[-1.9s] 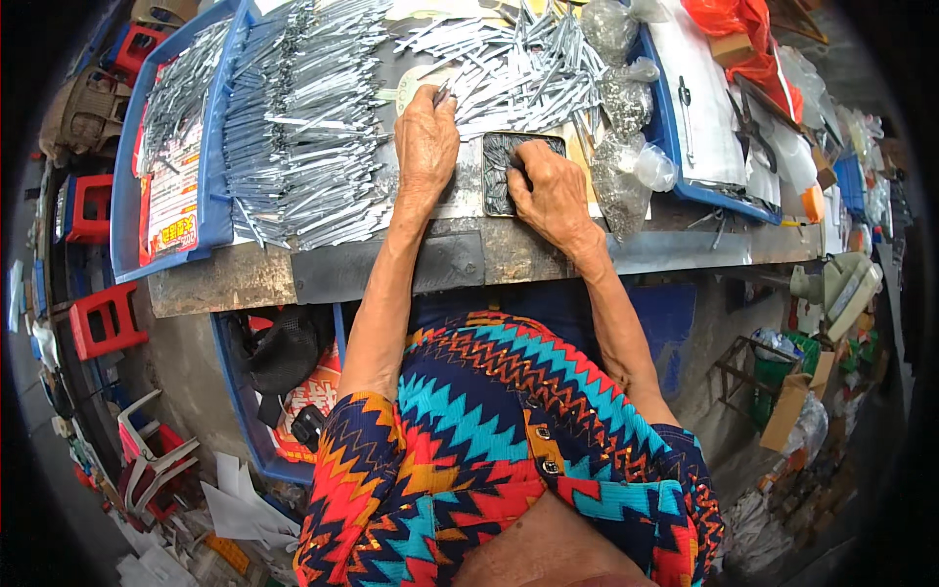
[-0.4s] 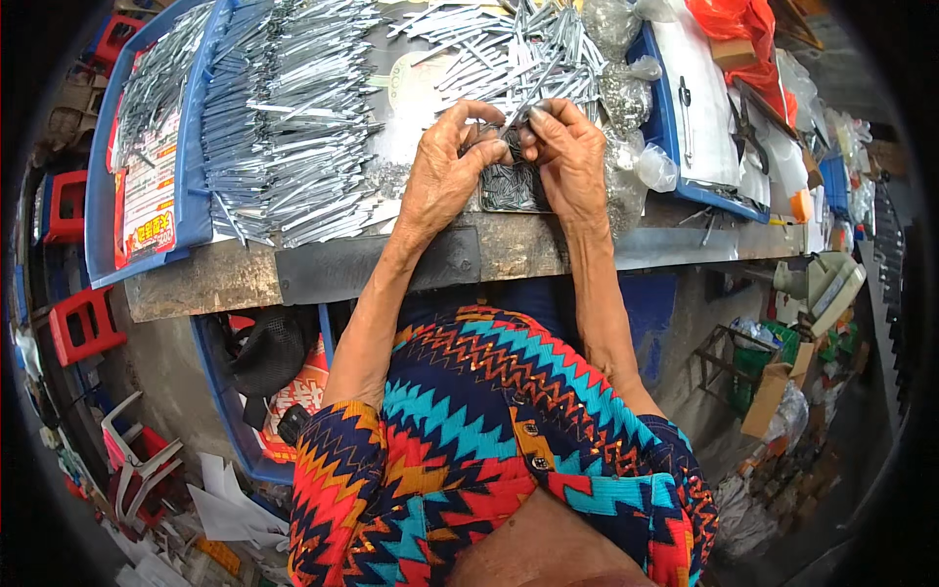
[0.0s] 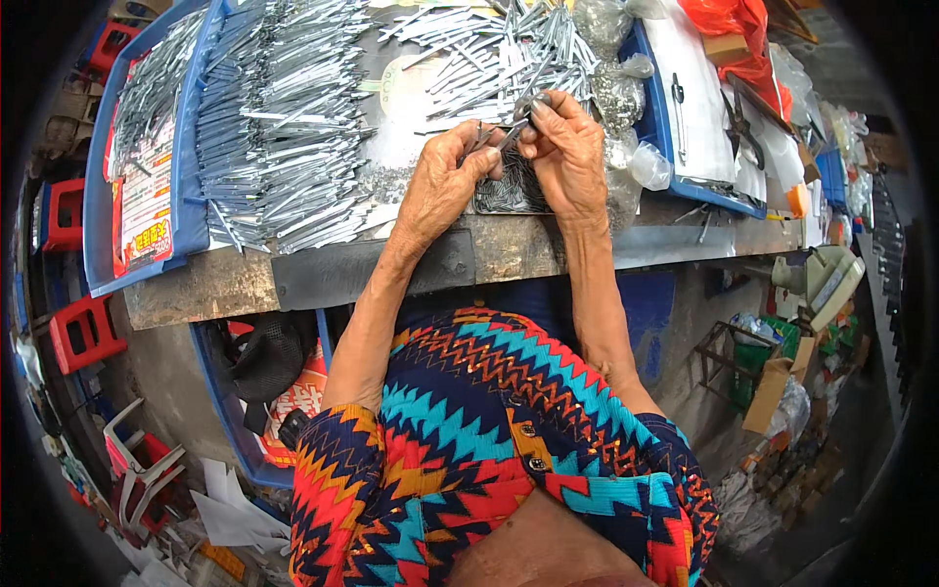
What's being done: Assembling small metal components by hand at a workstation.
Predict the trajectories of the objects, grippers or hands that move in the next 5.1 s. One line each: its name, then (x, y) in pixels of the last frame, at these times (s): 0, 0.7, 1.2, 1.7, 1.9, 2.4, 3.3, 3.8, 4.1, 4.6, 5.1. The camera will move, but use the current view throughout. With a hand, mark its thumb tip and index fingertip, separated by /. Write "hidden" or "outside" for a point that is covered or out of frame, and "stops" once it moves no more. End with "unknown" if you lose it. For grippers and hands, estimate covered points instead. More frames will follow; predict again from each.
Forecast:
bundle of thin metal strips: (475, 141) (472, 144) (481, 143) (483, 126) hidden hidden (452, 129) (460, 133) (462, 135) (472, 132) (479, 138)
left hand: (499, 153)/(502, 147) (494, 159)/(496, 147) (486, 155)/(487, 144) (492, 135)/(483, 134) (492, 82)/(481, 89) (516, 65)/(504, 58) (470, 120)/(469, 122) (486, 136)/(479, 132) (496, 144)/(485, 139) (501, 144)/(499, 140) (508, 150)/(503, 142)
right hand: (544, 108)/(538, 100) (544, 112)/(536, 111) (531, 124)/(529, 125) (538, 125)/(533, 126) (527, 156)/(528, 150) (532, 170)/(537, 164) (516, 166)/(524, 159) (513, 162)/(523, 156) (531, 151)/(535, 149) (521, 158)/(525, 162) (523, 151)/(528, 150)

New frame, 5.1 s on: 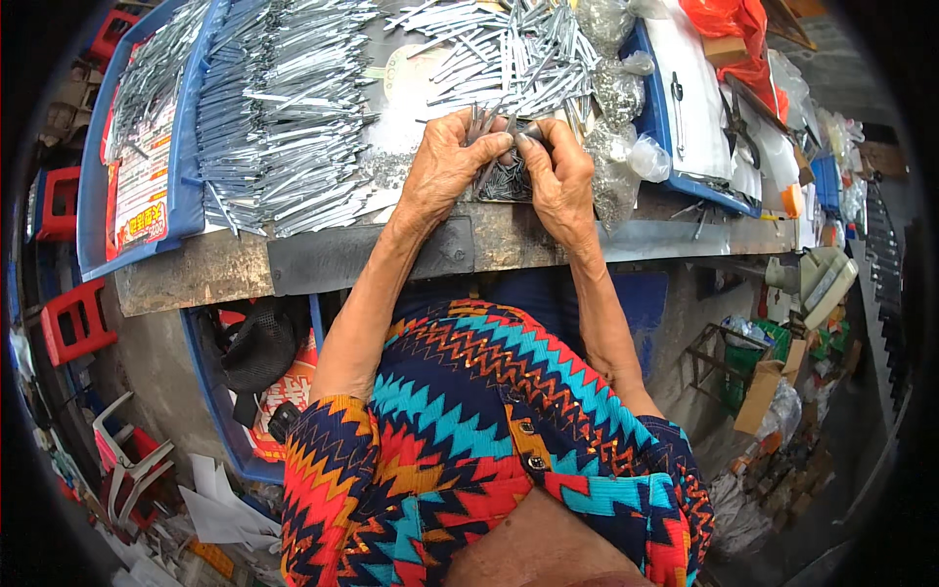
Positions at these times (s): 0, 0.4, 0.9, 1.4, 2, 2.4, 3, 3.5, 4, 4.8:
bundle of thin metal strips: (481, 126) (490, 130) (497, 133) (494, 127) (442, 114) (430, 126) hidden hidden (461, 117) (473, 135)
left hand: (511, 138)/(505, 131) (516, 145)/(515, 141) (519, 148)/(519, 147) (509, 143)/(514, 142) (467, 110)/(476, 109) (435, 91)/(450, 94) (475, 101)/(464, 90) (473, 105)/(466, 90) (491, 126)/(491, 118) (503, 146)/(504, 139)
right hand: (525, 140)/(530, 139) (546, 110)/(536, 120) (547, 113)/(540, 127) (530, 122)/(534, 126) (519, 137)/(521, 133) (508, 144)/(513, 133) (526, 144)/(533, 140) (532, 133)/(534, 135) (531, 132)/(536, 115) (539, 109)/(529, 106)

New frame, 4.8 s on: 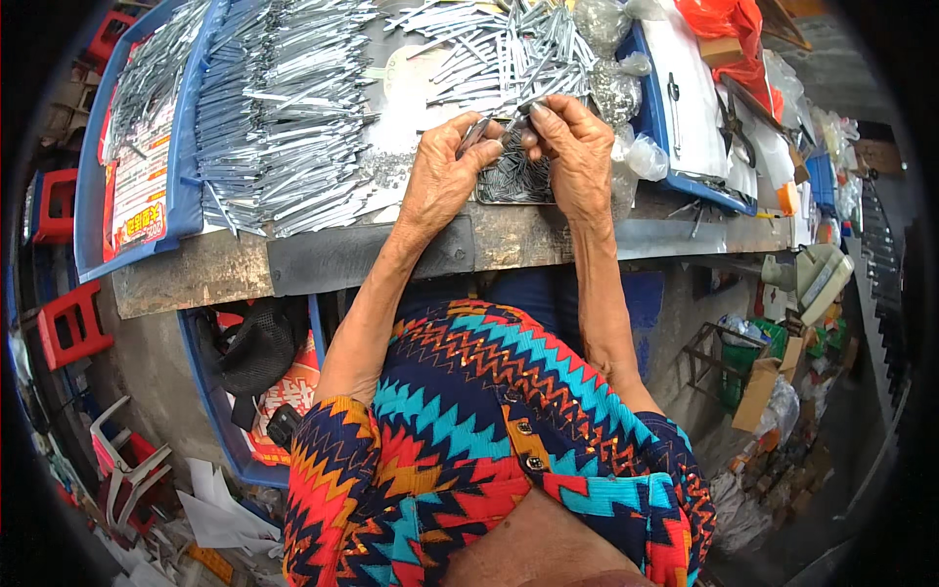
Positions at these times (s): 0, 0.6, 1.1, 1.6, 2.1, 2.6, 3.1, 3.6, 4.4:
bundle of thin metal strips: (472, 135) (479, 138) (480, 135) (469, 126) (435, 126) (432, 131) hidden hidden (472, 130)
left hand: (502, 146)/(503, 139) (502, 152)/(504, 140) (497, 151)/(500, 138) (490, 140)/(489, 132) (451, 115)/(458, 114) (444, 102)/(450, 104) (492, 105)/(476, 89) (492, 102)/(476, 91) (502, 140)/(501, 142)
right hand: (538, 109)/(528, 106) (530, 116)/(523, 122) (524, 122)/(519, 131) (527, 126)/(523, 124) (497, 160)/(503, 145) (506, 154)/(514, 148) (526, 154)/(528, 146) (532, 141)/(530, 137) (537, 112)/(531, 111)

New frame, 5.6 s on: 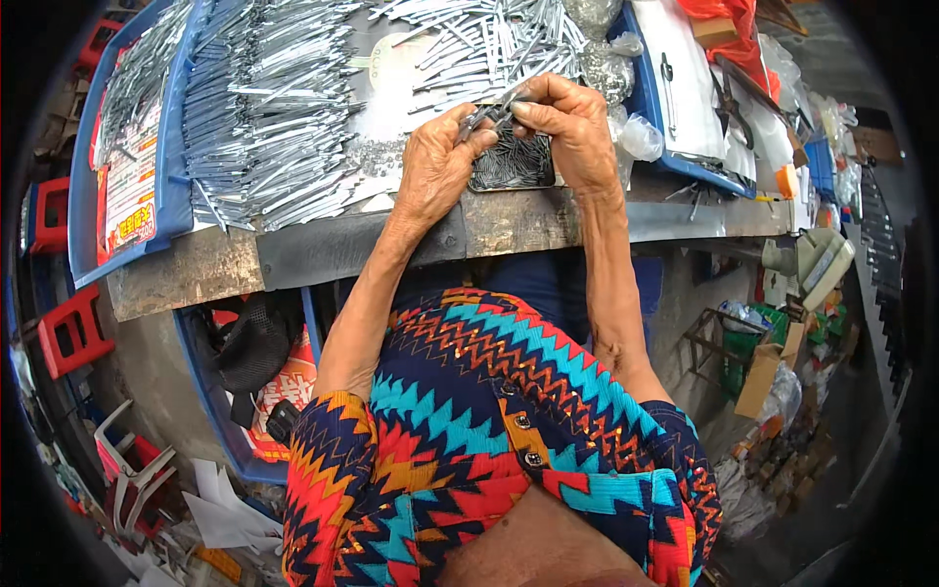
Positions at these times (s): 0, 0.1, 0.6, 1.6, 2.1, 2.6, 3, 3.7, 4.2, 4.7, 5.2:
bundle of thin metal strips: (474, 122) (468, 118) (404, 130) (431, 92) (453, 101) (448, 102) (426, 98) (445, 111) (454, 113) (468, 123) (441, 113)
left hand: (492, 137)/(487, 131) (488, 129)/(486, 128) (415, 91)/(426, 97) (447, 103)/(433, 92) (490, 116)/(487, 108) (493, 119)/(486, 114) (480, 119)/(475, 109) (495, 136)/(483, 125) (502, 142)/(491, 131) (498, 150)/(486, 146) (482, 134)/(473, 131)
right hand: (520, 103)/(518, 106) (522, 101)/(517, 102) (498, 141)/(502, 136) (512, 124)/(517, 125) (504, 126)/(509, 121) (563, 92)/(566, 93) (531, 108)/(532, 100) (514, 85)/(502, 91) (514, 93)/(505, 100) (511, 122)/(515, 122) (523, 119)/(521, 119)

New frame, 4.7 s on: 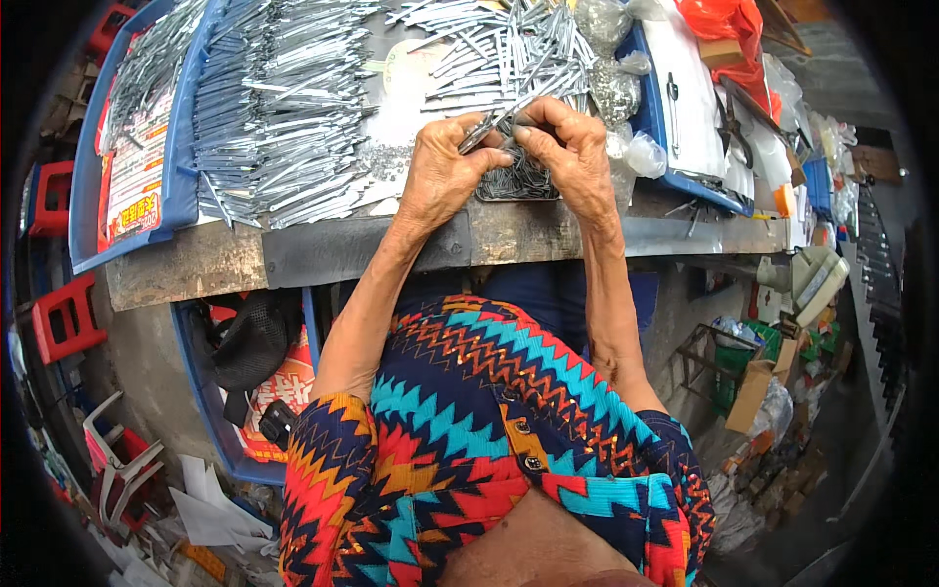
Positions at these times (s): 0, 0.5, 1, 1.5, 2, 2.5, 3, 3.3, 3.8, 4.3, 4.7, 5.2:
bundle of thin metal strips: (478, 132) (453, 121) (418, 130) (420, 89) (428, 91) (437, 94) (447, 97) (467, 110) (473, 113) (470, 113) (470, 116) (432, 100)
left hand: (506, 160)/(495, 156) (492, 144)/(482, 140) (435, 102)/(442, 108) (443, 88)/(438, 91) (455, 116)/(432, 108) (455, 116)/(449, 99) (484, 112)/(482, 111) (505, 136)/(499, 120) (508, 144)/(506, 131) (503, 142)/(505, 131) (507, 141)/(505, 129) (461, 82)/(478, 86)
right hand: (520, 133)/(524, 134) (532, 131)/(529, 131) (510, 155)/(511, 147) (517, 150)/(521, 141) (527, 139)/(531, 141) (526, 133)/(525, 127) (541, 117)/(531, 116) (549, 91)/(536, 91) (546, 89)/(532, 92) (538, 91)/(528, 99) (537, 97)/(533, 109) (531, 99)/(513, 100)

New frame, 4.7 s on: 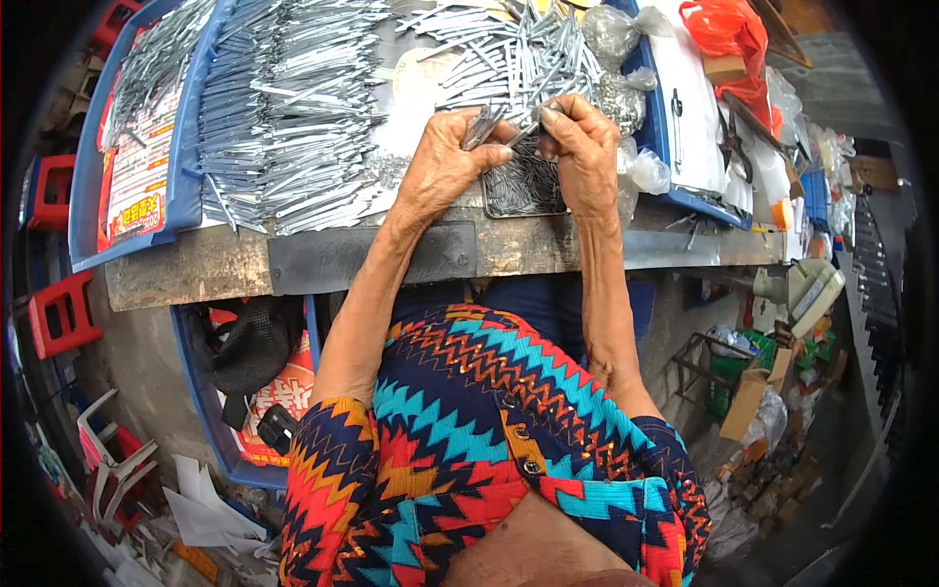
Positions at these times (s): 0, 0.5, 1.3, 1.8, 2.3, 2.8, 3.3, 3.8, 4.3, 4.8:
bundle of thin metal strips: (481, 128) (445, 111) (488, 99) outside outside outside hidden hidden hidden hidden
thin silver metal strip: hidden hidden hidden hidden hidden hidden hidden hidden (493, 108) (505, 134)
left hand: (517, 155)/(515, 142) (474, 94)/(491, 99) (508, 78)/(509, 77) outside outside outside (464, 84)/(458, 77) (461, 82)/(454, 76) (480, 125)/(482, 118) (506, 136)/(510, 131)
right hand: (548, 112)/(543, 123) (542, 113)/(524, 114) (541, 120)/(521, 114) (558, 158)/(524, 143) (557, 176)/(521, 161) (555, 183)/(542, 173) (560, 176)/(557, 169) (547, 178)/(547, 170) (527, 176)/(533, 169) (528, 169)/(531, 165)

